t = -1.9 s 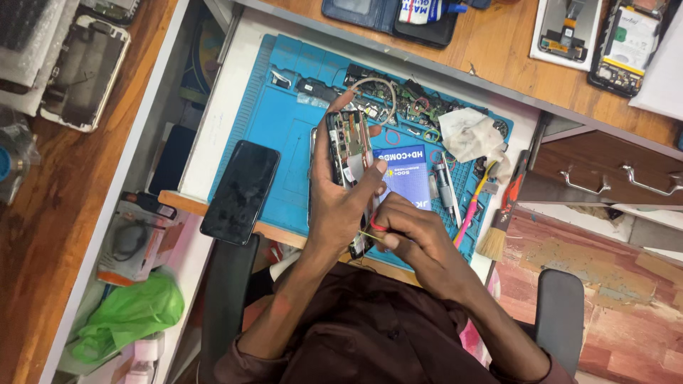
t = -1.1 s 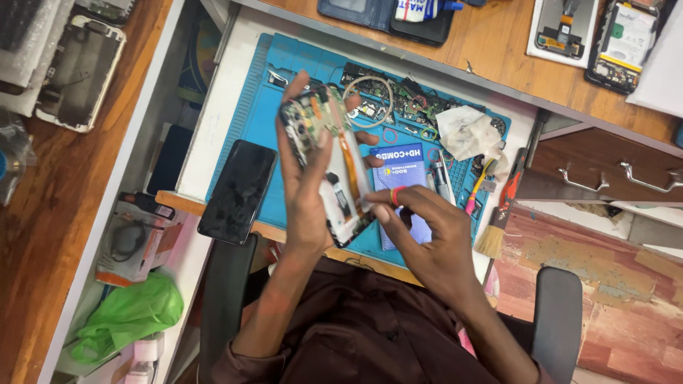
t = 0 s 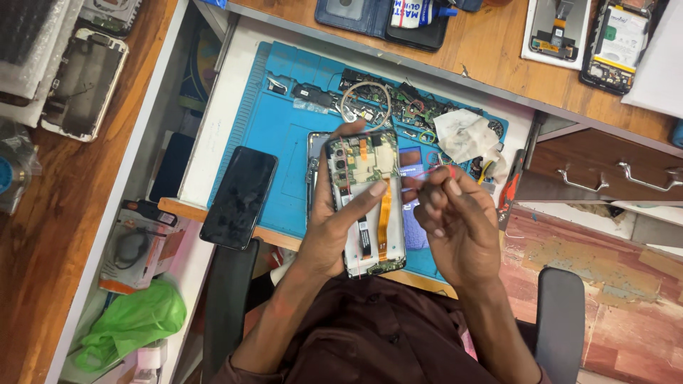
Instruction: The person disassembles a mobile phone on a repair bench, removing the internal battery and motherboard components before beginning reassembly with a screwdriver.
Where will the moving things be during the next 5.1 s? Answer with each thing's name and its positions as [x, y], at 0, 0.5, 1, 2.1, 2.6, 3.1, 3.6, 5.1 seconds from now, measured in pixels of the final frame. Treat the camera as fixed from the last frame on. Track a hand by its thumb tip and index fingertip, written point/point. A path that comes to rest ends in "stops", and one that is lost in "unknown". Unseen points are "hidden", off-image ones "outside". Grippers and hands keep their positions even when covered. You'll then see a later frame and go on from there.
opened phone chassis with motherboard: [367, 203] [356, 191] [358, 198] [286, 198] [300, 210] [305, 206] [315, 202] [389, 194]
red-capped screwdriver: [440, 174] [384, 203] [383, 207] [431, 146] [427, 113] [423, 118] [420, 118] [417, 118]
left hand: [383, 185]/[361, 122] [314, 171]/[342, 120] [341, 175]/[360, 140] [214, 187]/[233, 143] [235, 194]/[255, 155] [242, 187]/[265, 150] [257, 178]/[277, 137] [327, 190]/[319, 159]
right hand: [456, 186]/[437, 183] [367, 215]/[375, 202] [395, 218]/[383, 230] [436, 149]/[416, 135] [427, 119]/[430, 113] [424, 122]/[426, 115] [429, 130]/[429, 109] [403, 205]/[411, 187]

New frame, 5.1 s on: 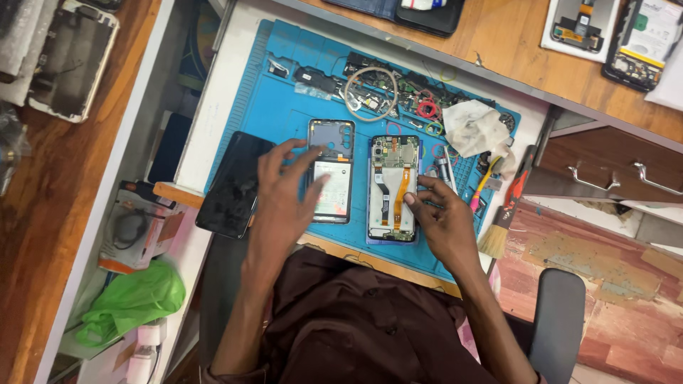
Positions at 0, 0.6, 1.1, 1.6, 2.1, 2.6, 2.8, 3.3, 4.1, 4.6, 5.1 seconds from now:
opened phone chassis with motherboard: [393, 188] [391, 189] [404, 195] [407, 193] [404, 196] [400, 187] [396, 184] stops
phone battery with white label: [332, 189] [333, 189] [332, 195] [340, 203] [372, 243] [366, 220] [378, 215] [392, 204] stops
left hand: [329, 181]/[322, 149] [340, 205]/[326, 160] [339, 201]/[326, 165] [335, 200]/[345, 183] [381, 232]/[379, 214] [376, 205]/[371, 188] [386, 201]/[381, 186] [379, 201]/[373, 177] [376, 221]/[382, 181] [369, 217]/[382, 188] [369, 213]/[382, 188]
right hand: [407, 199]/[415, 180] [401, 205]/[418, 176] [426, 203]/[433, 189] [429, 201]/[434, 189] [421, 199]/[431, 192] [419, 192]/[423, 187] [398, 215]/[396, 210] [405, 201]/[410, 201] [405, 199]/[415, 193] [393, 216]/[416, 197] [400, 218]/[415, 196]

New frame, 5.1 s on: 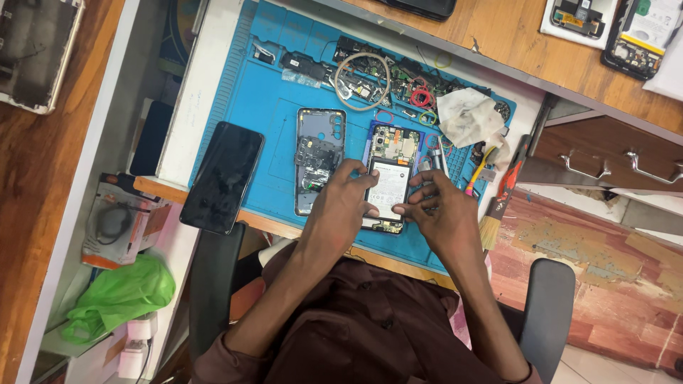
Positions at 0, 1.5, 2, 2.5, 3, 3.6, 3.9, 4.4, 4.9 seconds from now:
black motherboard cover plate: [318, 155] [318, 155] [318, 155] [318, 155] [318, 155] [318, 155] [317, 157] [318, 173] [393, 158]
left hand: [363, 204]/[378, 178] [353, 213]/[374, 180] [382, 207]/[388, 168] [386, 211]/[392, 169] [381, 210]/[389, 169] [306, 167]/[312, 137] [285, 173]/[307, 134] [301, 174]/[306, 155] [352, 168]/[350, 138]
right hand: [395, 209]/[411, 186] [406, 157]/[415, 135] [408, 156]/[417, 136] [405, 157]/[417, 136] [403, 155]/[415, 136] [407, 153]/[419, 132] [402, 184]/[415, 153] [374, 188]/[376, 168] [410, 158]/[413, 141]

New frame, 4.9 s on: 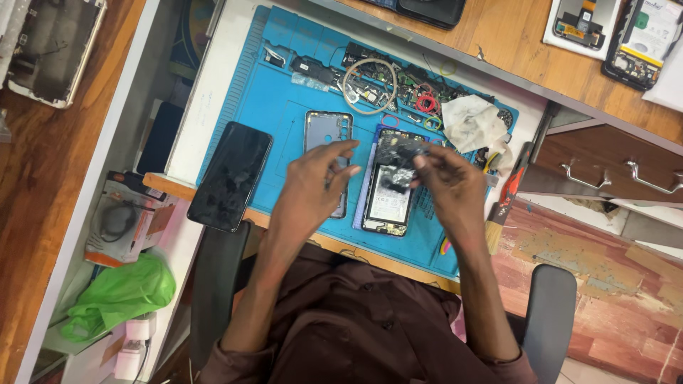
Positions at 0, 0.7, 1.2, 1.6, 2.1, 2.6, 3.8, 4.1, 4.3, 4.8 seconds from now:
black motherboard cover plate: [399, 160] [398, 151] [398, 150] [400, 149] [401, 145] [403, 148] [405, 155] [402, 151] stops
left hand: [359, 168]/[358, 139] [378, 171]/[381, 148] [382, 176]/[385, 149] [390, 179]/[386, 149] [380, 179]/[378, 145] [374, 179]/[376, 156] [378, 157]/[389, 130] [389, 158]/[387, 132] [382, 156]/[395, 127] [382, 161]/[411, 129]
right hand: [415, 161]/[418, 144] [413, 153]/[424, 133] [417, 152]/[423, 131] [414, 146]/[419, 137] [390, 130]/[411, 123] [389, 131]/[411, 128] [418, 138]/[426, 139] [426, 145]/[426, 132] stops

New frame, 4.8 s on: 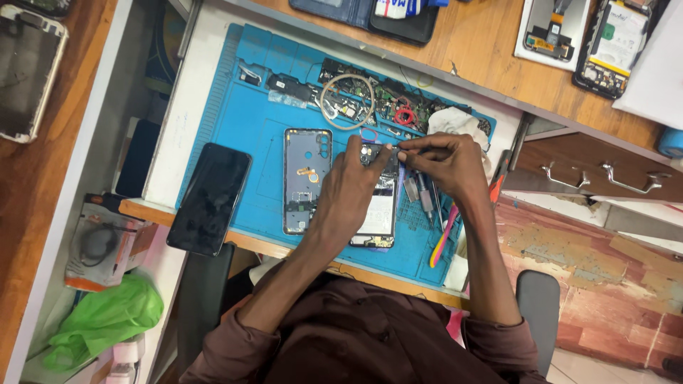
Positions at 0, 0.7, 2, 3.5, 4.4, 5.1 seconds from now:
left hand: [362, 175]/[388, 142] [359, 181]/[388, 146] [370, 177]/[378, 139] [371, 175]/[371, 142] [370, 178]/[370, 138] [372, 157]/[367, 138]
right hand: [404, 157]/[406, 145] [403, 164]/[403, 148] [401, 161]/[405, 146] [396, 168]/[404, 151] [409, 155]/[410, 148] [405, 172]/[409, 149]

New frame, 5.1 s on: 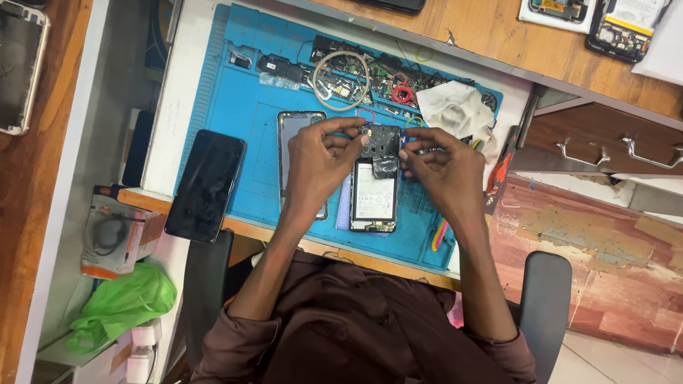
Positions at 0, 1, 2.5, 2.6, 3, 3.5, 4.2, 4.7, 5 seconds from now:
left hand: [366, 141]/[362, 120] [367, 140]/[362, 129] [360, 143]/[358, 125] [358, 143]/[357, 127] [357, 141]/[355, 125] [358, 140]/[355, 124] [356, 140]/[356, 123] [361, 139]/[357, 128] [346, 142]/[357, 123]
right hand: [402, 155]/[406, 132] [400, 147]/[406, 120] [390, 153]/[398, 129] [390, 153]/[398, 131] [387, 156]/[396, 132] [389, 154]/[399, 127] [390, 152]/[398, 136] [395, 146]/[397, 138] [394, 143]/[396, 137]

